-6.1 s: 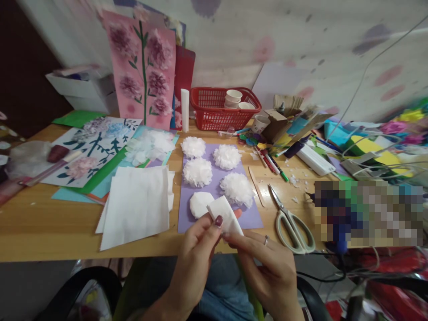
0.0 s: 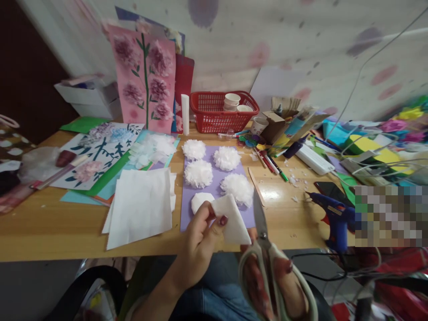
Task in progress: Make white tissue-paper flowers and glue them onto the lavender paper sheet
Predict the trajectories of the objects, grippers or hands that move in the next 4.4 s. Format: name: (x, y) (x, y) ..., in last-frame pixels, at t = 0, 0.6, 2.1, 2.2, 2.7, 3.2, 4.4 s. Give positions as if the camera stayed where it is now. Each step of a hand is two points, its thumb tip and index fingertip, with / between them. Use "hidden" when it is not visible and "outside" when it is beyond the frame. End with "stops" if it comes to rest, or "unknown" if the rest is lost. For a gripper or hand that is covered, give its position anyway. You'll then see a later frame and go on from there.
white-handled scissors: (275, 237) (288, 215) stops
small folded white tissue: (231, 220) (230, 217) (234, 228) (235, 228) (238, 238) (235, 237) (247, 240)
left hand: (225, 214)/(228, 221) (224, 214)/(220, 210) (240, 225)/(236, 211) (236, 225)/(236, 214) (225, 233)/(236, 241) (222, 232)/(234, 245) (245, 238)/(241, 239)

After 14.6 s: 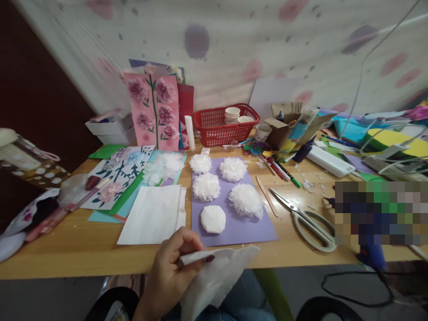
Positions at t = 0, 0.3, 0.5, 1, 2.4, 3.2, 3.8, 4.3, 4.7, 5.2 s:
white tissue sheet: (214, 276) (222, 288) (231, 276) (242, 265) (242, 257) (248, 265) (243, 270) (247, 266) stops
left hand: (210, 251)/(198, 254) (217, 259)/(200, 264) (210, 240)/(195, 246) (211, 240)/(211, 246) (229, 226)/(227, 206) (228, 231)/(229, 228) (241, 244)/(236, 247) (244, 269)/(229, 252) (236, 256)/(235, 258) (233, 250)/(229, 257)

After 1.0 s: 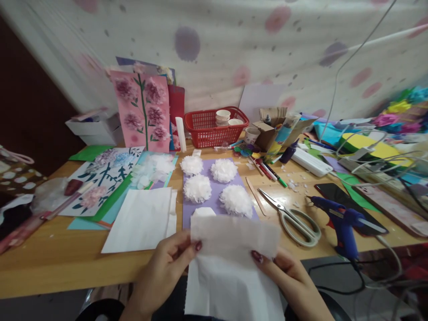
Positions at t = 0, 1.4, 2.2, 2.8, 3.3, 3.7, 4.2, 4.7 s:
left hand: (201, 242)/(202, 247) (219, 227)/(217, 207) (218, 232)/(219, 229) (230, 244)/(227, 247) (234, 268)/(219, 252) (227, 256)/(226, 258) (224, 250)/(219, 257) (222, 245)/(213, 256)
right hand: (254, 253)/(246, 254) (258, 260)/(246, 233) (250, 239)/(237, 242) (244, 251)/(241, 230) (252, 241)/(242, 238) (255, 242)/(241, 245) (258, 248)/(239, 250) (258, 254)/(238, 255)

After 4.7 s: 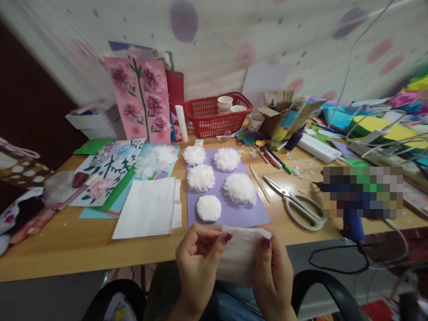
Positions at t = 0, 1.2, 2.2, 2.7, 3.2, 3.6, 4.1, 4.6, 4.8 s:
white tissue sheet: (241, 254) (241, 256) (225, 257) (200, 214) (230, 223) (235, 221) (243, 206) (243, 216) (242, 219)
left hand: (227, 230)/(219, 240) (229, 229)/(214, 228) (225, 219)/(216, 204) (201, 189)/(186, 181) (194, 196)/(200, 188) (212, 214)/(220, 200) (224, 225)/(222, 188) (211, 210)/(198, 205) (208, 210)/(197, 209)
right hand: (264, 237)/(243, 239) (262, 227)/(252, 233) (240, 235)/(230, 239) (253, 235)/(247, 224) (245, 209)/(238, 217) (246, 207)/(241, 212) (236, 218)/(228, 210) (262, 215)/(261, 209) (258, 218)/(260, 216)

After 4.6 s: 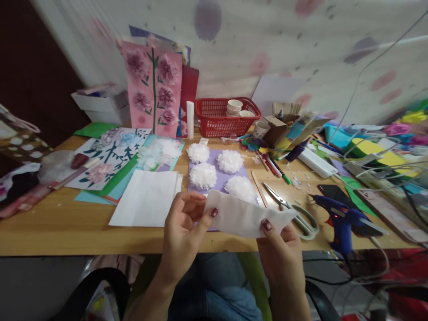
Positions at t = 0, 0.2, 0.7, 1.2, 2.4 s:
right hand: (264, 218)/(262, 212) (259, 220)/(260, 219) (257, 224)/(262, 229) (259, 225)/(265, 233) (260, 225)/(262, 230)

